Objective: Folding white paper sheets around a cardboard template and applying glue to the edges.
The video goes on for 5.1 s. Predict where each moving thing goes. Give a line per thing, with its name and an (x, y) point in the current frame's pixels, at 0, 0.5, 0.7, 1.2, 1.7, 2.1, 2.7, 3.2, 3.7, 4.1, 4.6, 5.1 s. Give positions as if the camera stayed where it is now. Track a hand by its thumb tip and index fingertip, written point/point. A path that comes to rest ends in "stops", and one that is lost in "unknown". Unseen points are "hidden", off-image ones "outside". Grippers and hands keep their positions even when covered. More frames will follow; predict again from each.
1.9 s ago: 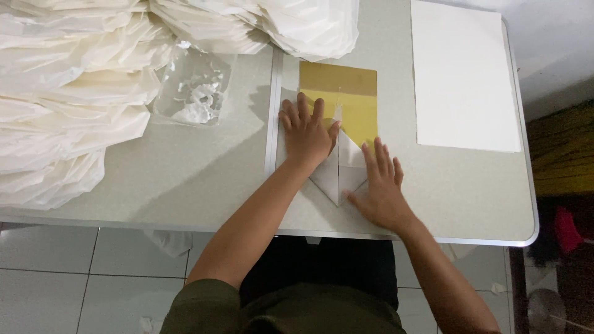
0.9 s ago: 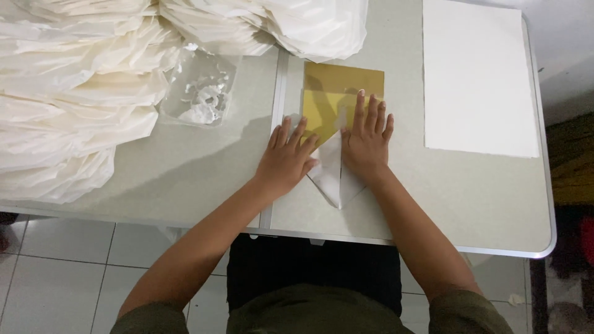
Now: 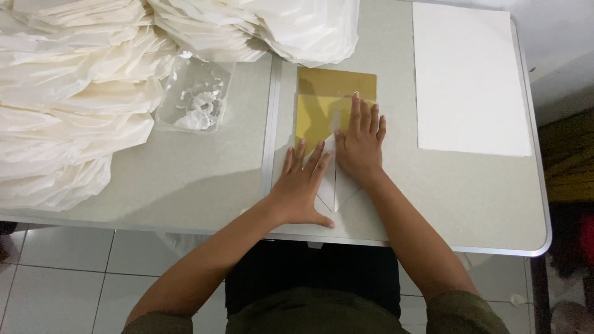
folded white paper bag: (335, 173) (334, 167) (333, 167) (333, 167) (332, 166) (345, 160) (334, 171) (333, 167) (331, 168) (331, 167) (333, 167) (331, 172)
left hand: (336, 224)/(331, 156) (325, 139)/(321, 117) (325, 136)/(321, 117) (325, 136)/(321, 117) (325, 136)/(321, 117) (328, 139)/(324, 116) (322, 134)/(323, 115) (321, 131)/(322, 113) (321, 132)/(321, 114) (321, 133)/(321, 114) (315, 146)/(311, 148) (311, 151)/(312, 150)
right hand: (340, 132)/(355, 98) (356, 127)/(345, 112) (354, 130)/(335, 133) (348, 139)/(333, 134) (355, 132)/(334, 113) (201, 144)/(191, 104) (279, 118)/(271, 93) (344, 147)/(336, 132) (343, 146)/(335, 133) (343, 146)/(334, 132) (349, 150)/(354, 110) (347, 152)/(346, 130)

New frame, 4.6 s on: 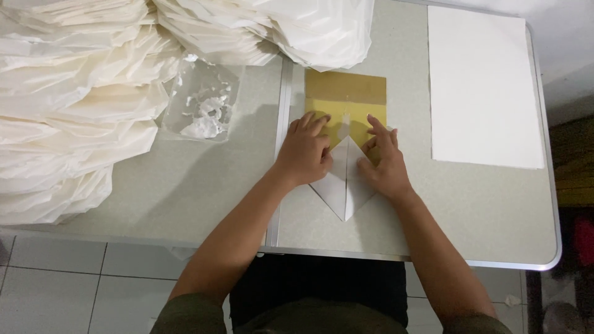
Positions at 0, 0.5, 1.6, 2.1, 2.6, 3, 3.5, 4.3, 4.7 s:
folded white paper bag: (345, 178) (343, 183) (340, 190) (339, 189) (339, 188) (339, 188) (338, 187) (338, 173) (353, 170)
left hand: (328, 156)/(323, 158) (323, 161)/(324, 160) (332, 176)/(332, 172) (338, 181)/(329, 164) (337, 181)/(331, 158) (333, 172)/(332, 160) (334, 171)/(332, 158) (333, 148)/(323, 147) (345, 197)/(343, 152)
right hand: (362, 161)/(368, 120) (360, 163)/(360, 140) (343, 176)/(350, 139) (345, 185)/(351, 143) (347, 184)/(344, 165) (347, 196)/(340, 188) (344, 196)/(336, 183) (348, 200)/(361, 166) (365, 173)/(382, 156)

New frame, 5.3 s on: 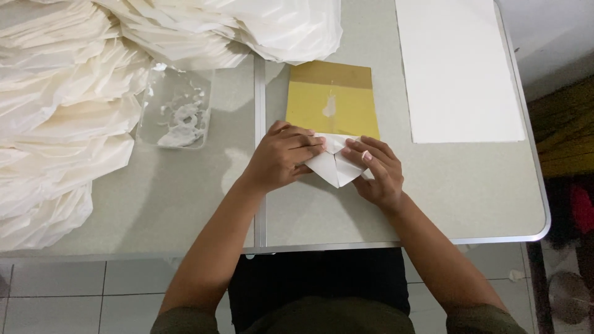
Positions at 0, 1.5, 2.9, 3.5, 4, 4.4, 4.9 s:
folded white paper bag: (335, 159) (330, 165) stops
left hand: (324, 168)/(326, 149) (318, 178)/(315, 175) (319, 183)/(318, 178) (317, 178)/(311, 182) (316, 168)/(308, 173) (318, 166)/(313, 166) (323, 163)/(314, 159)
right hand: (342, 164)/(363, 152) (336, 179)/(332, 156) (337, 184)/(330, 160) (336, 184)/(331, 162) (334, 172)/(335, 141) (332, 170)/(334, 136) (329, 165)/(333, 124)

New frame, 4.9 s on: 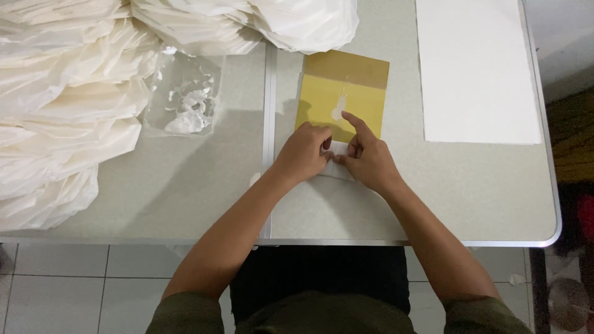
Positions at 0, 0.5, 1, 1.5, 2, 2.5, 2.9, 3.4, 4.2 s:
yellow cardboard template: (341, 114) (340, 114) (342, 114) (342, 109) (342, 110) (342, 108) (342, 110) (336, 112) (355, 115)
folded white paper bag: (337, 161) (334, 160) (335, 159) (336, 153) (336, 156) (334, 159) (331, 159) (315, 161) (293, 139)
left hand: (332, 156)/(324, 152) (330, 153)/(326, 132) (323, 162)/(321, 138) (323, 152)/(321, 142) (315, 158)/(315, 151) (321, 166)/(316, 157) (329, 140)/(304, 106) (297, 125)/(302, 87) (295, 106)/(291, 84)
right hand: (338, 159)/(344, 117) (338, 158)/(342, 117) (342, 163)/(351, 116) (341, 155)/(343, 119) (353, 166)/(340, 125) (348, 170)/(338, 126) (344, 172)/(338, 129) (340, 170)/(347, 113) (414, 100)/(450, 75)

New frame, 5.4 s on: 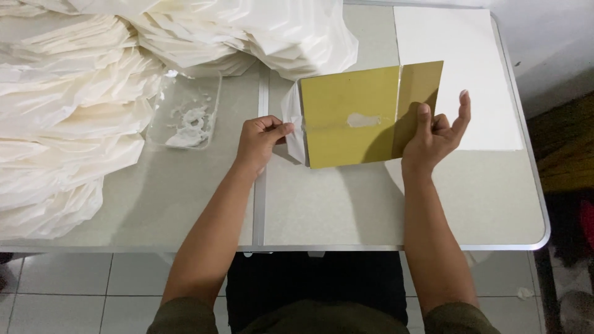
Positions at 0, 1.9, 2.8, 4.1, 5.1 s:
yellow cardboard template: (362, 118) (319, 175) (310, 179) (322, 149) (317, 156)
folded white paper bag: (293, 125) hidden (318, 21) (325, 16) (325, 16)
left hand: (296, 122)/(290, 132) outside (245, 89)/(262, 72) (294, 139)/(292, 114) (259, 126)/(277, 122)
right hand: (426, 104)/(468, 96) (351, 128)/(364, 92) (320, 40)/(353, 17) (372, 132)/(385, 97) (368, 134)/(371, 99)

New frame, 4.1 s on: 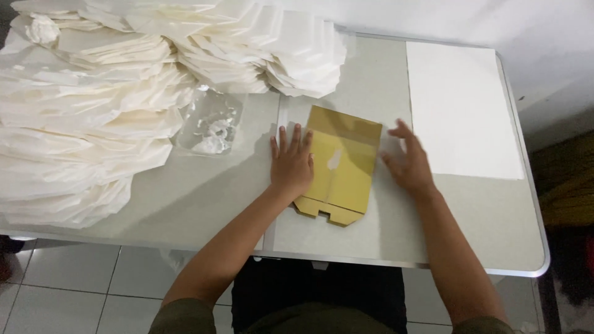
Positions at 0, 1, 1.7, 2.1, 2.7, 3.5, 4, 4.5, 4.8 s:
yellow cardboard template: (336, 167) (331, 172) (335, 153) (334, 152) (338, 155) (307, 139) (281, 128) (310, 156) (310, 156)
thin white paper sheet: (459, 109) (459, 109) (459, 109) (459, 109) (458, 115) (443, 114) (367, 162) (358, 190) (358, 190)
left hand: (309, 156)/(309, 133) (278, 142)/(295, 139) (296, 133)/(293, 133) (314, 147)/(305, 126) (307, 146)/(303, 116) (262, 111)/(256, 97) (226, 106)/(211, 95) (274, 123)/(269, 110) (274, 125)/(271, 111)
right hand: (383, 155)/(397, 124) (379, 157)/(384, 125) (373, 149)/(397, 110) (392, 147)/(422, 112) (415, 150)/(425, 123) (428, 142)/(437, 128) (347, 214)/(339, 197) (417, 170)/(451, 142) (428, 158)/(463, 124)

